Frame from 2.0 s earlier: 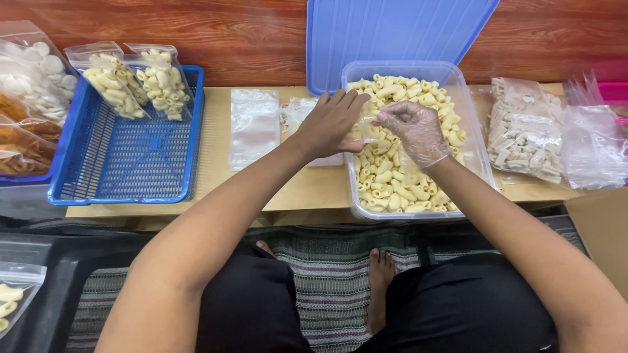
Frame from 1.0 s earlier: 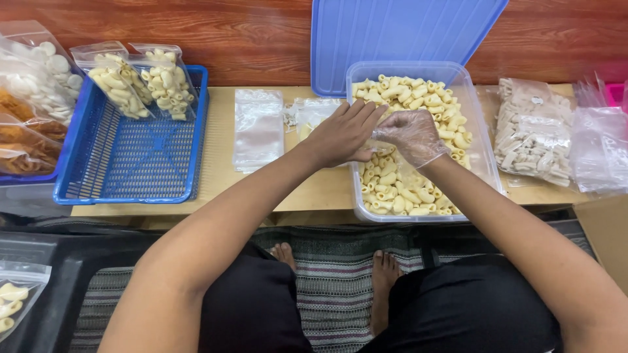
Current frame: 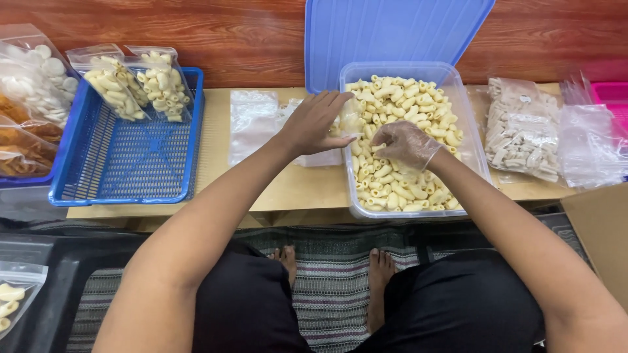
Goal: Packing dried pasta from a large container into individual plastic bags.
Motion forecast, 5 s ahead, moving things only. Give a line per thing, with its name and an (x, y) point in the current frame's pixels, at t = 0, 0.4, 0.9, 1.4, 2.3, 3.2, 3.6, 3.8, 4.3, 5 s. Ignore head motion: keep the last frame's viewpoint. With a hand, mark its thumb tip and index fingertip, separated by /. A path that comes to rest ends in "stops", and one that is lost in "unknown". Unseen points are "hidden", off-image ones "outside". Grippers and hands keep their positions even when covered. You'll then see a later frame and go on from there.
clear zip bag of tube pasta: (343, 122) (347, 122) (355, 134) (355, 133) (358, 125) (348, 120) (350, 129) stops
left hand: (354, 138)/(354, 96) (355, 139)/(356, 97) (359, 145)/(370, 104) (361, 144)/(371, 101) (369, 142)/(367, 93) (362, 142)/(360, 99) (357, 152)/(362, 104) (361, 155)/(364, 112) stops
right hand: (377, 159)/(373, 147) (381, 118)/(386, 103) (366, 127)/(368, 117) (359, 128)/(361, 119) (369, 108)/(369, 109) (365, 112)/(366, 92) (369, 127)/(362, 104) (363, 142)/(359, 116) (377, 129)/(375, 119) (373, 131)/(372, 115)

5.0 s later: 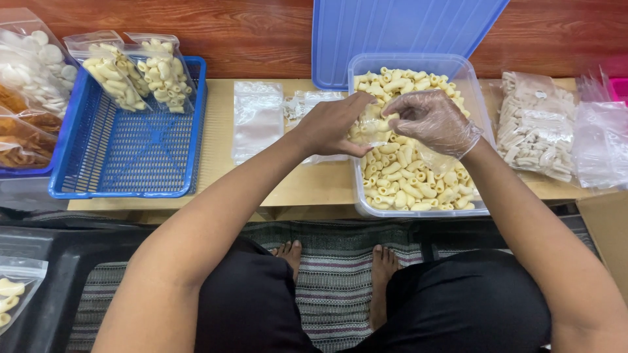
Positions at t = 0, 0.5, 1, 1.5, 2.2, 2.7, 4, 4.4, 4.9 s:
clear zip bag of tube pasta: (363, 127) (360, 132) (358, 132) (358, 132) (358, 134) (357, 138) (348, 136) stops
left hand: (372, 151)/(375, 103) (368, 152)/(373, 108) (365, 154)/(364, 111) (369, 154)/(366, 118) (366, 156)/(364, 116) (365, 157)/(367, 121) (360, 156)/(355, 130) (369, 159)/(358, 130) (366, 150)/(356, 132)
right hand: (383, 128)/(382, 111) (375, 128)/(374, 115) (369, 133)/(371, 114) (364, 131)/(368, 114) (365, 132)/(366, 125) (362, 142)/(363, 132) (365, 142)/(366, 130) (368, 141)/(371, 127) (371, 140)/(368, 120)

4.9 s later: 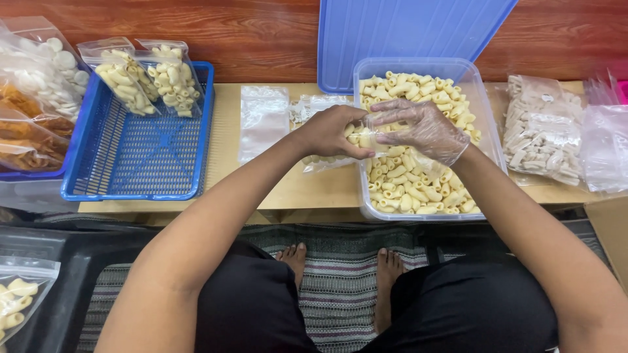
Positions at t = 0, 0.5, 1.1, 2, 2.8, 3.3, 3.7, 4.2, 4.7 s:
clear zip bag of tube pasta: (355, 136) (353, 133) (357, 123) (356, 133) (353, 131) (358, 138) (355, 126) (354, 126) (350, 124)
left hand: (371, 154)/(362, 136) (369, 152)/(361, 135) (374, 146)/(365, 117) (367, 161)/(363, 120) (365, 155)/(360, 114) (368, 160)/(368, 121) (365, 152)/(358, 115) (365, 149)/(365, 106) (359, 148)/(363, 99)
right hand: (376, 144)/(373, 124) (368, 140)/(365, 130) (384, 112)/(390, 104) (368, 132)/(373, 128) (374, 137)/(374, 119) (368, 143)/(374, 136) (393, 108)/(395, 112) (400, 147)/(404, 128) (381, 144)/(373, 130)

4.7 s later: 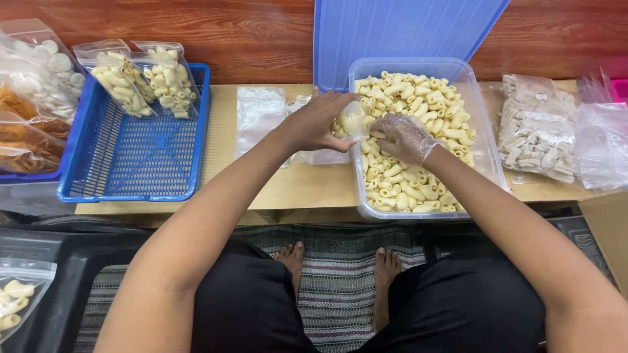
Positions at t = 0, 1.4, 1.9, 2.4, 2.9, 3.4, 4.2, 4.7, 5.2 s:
clear zip bag of tube pasta: (346, 124) (335, 118) (319, 138) (317, 138) (311, 140) (312, 137) (316, 136) (325, 131) (344, 135)
left hand: (356, 147)/(359, 99) (352, 138)/(340, 97) (348, 137)/(343, 117) (345, 133)/(343, 115) (342, 138)/(340, 123) (338, 133)/(339, 120) (347, 144)/(338, 123) (348, 150)/(342, 117) (358, 154)/(357, 123)
right hand: (378, 144)/(370, 130) (350, 119)/(350, 104) (349, 119)/(346, 111) (342, 121)/(341, 103) (335, 131)/(328, 119) (339, 122)/(331, 113) (349, 107)/(333, 116) (391, 142)/(413, 121) (414, 128)/(424, 110)

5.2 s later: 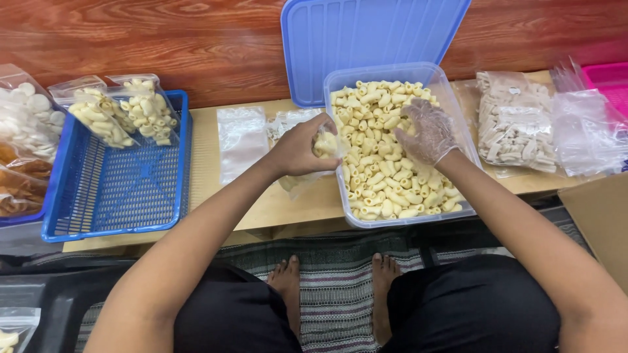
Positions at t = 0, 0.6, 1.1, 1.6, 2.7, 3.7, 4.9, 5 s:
clear zip bag of tube pasta: (321, 149) (322, 147) (315, 147) (310, 144) (309, 143) (317, 145) (325, 152) (325, 151)
left hand: (337, 167)/(333, 136) (340, 165)/(333, 133) (332, 167)/(318, 129) (329, 161)/(321, 123) (324, 161)/(318, 127) (332, 163)/(328, 130) (340, 170)/(334, 137) (341, 170)/(335, 137)
right hand: (394, 133)/(401, 114) (381, 134)/(382, 114) (390, 122)/(386, 108) (372, 124)/(377, 120) (373, 116)/(371, 94) (383, 137)/(387, 134) (386, 180)/(367, 150) (384, 172)/(369, 151)

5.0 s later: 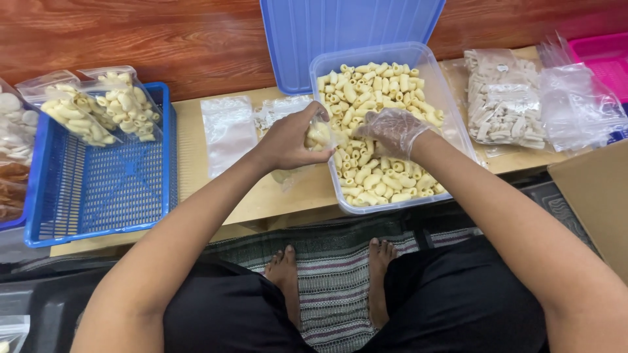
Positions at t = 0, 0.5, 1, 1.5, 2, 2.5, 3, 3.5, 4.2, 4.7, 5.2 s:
clear zip bag of tube pasta: (316, 137) (315, 135) (305, 134) (311, 133) (319, 130) (318, 129) (318, 133) (321, 136) (325, 136) (322, 138) (306, 145)
left hand: (333, 156)/(325, 122) (332, 152)/(325, 118) (324, 151)/(317, 118) (328, 149)/(320, 117) (342, 146)/(328, 112) (339, 146)/(330, 110) (337, 150)/(331, 113) (340, 153)/(334, 118) (339, 157)/(336, 124) (344, 159)/(338, 126) (340, 139)/(330, 124)
right hand: (376, 156)/(360, 136) (370, 141)/(366, 135) (369, 148)/(364, 144) (379, 137)/(369, 127) (333, 129)/(325, 117) (335, 131)/(327, 111) (333, 145)/(326, 124) (331, 143)/(324, 135) (328, 141)/(332, 127) (320, 148)/(324, 141) (322, 120)/(323, 117)

